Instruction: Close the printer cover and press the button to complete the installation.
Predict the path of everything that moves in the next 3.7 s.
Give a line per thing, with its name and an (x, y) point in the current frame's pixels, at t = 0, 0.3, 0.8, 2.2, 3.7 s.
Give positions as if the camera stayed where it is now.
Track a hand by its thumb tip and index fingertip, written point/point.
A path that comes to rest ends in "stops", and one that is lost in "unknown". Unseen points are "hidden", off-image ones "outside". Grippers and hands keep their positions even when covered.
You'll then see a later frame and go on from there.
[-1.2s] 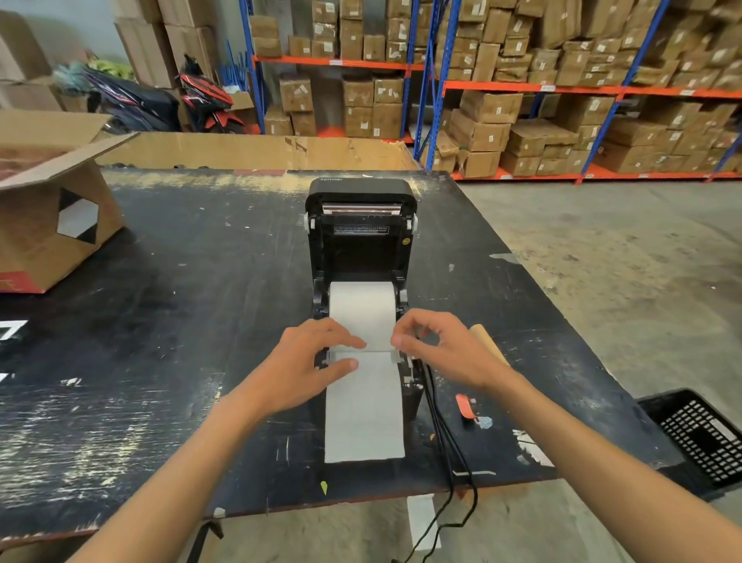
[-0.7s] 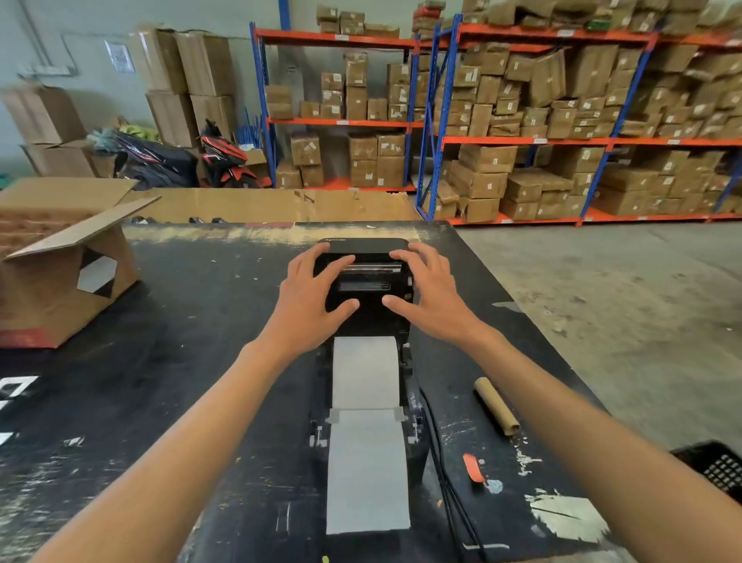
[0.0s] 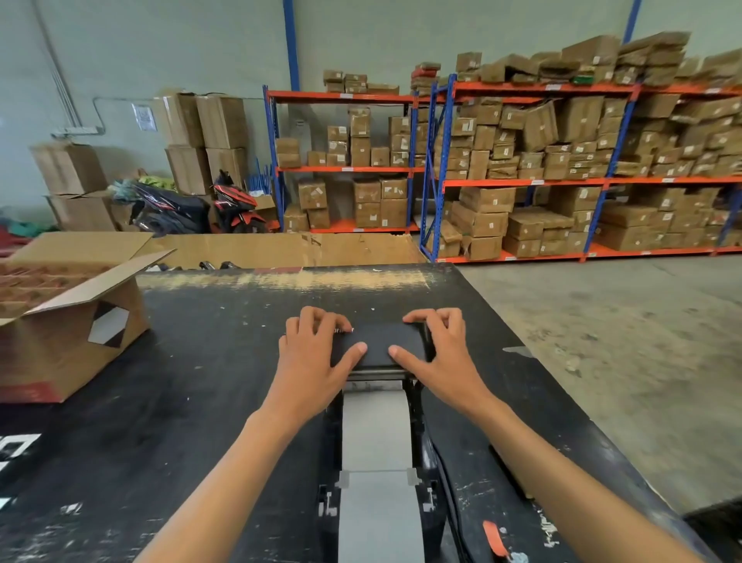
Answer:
black label printer cover: (380, 352) (382, 400) (378, 437) stops
left hand: (363, 343)/(350, 331) (367, 405)/(360, 385) (372, 481)/(364, 442) (333, 448)/(325, 414) (332, 448)/(325, 416)
right hand: (390, 348)/(401, 321) (393, 435)/(408, 363) (400, 481)/(409, 408) (421, 433)/(431, 401) (421, 435)/(430, 404)

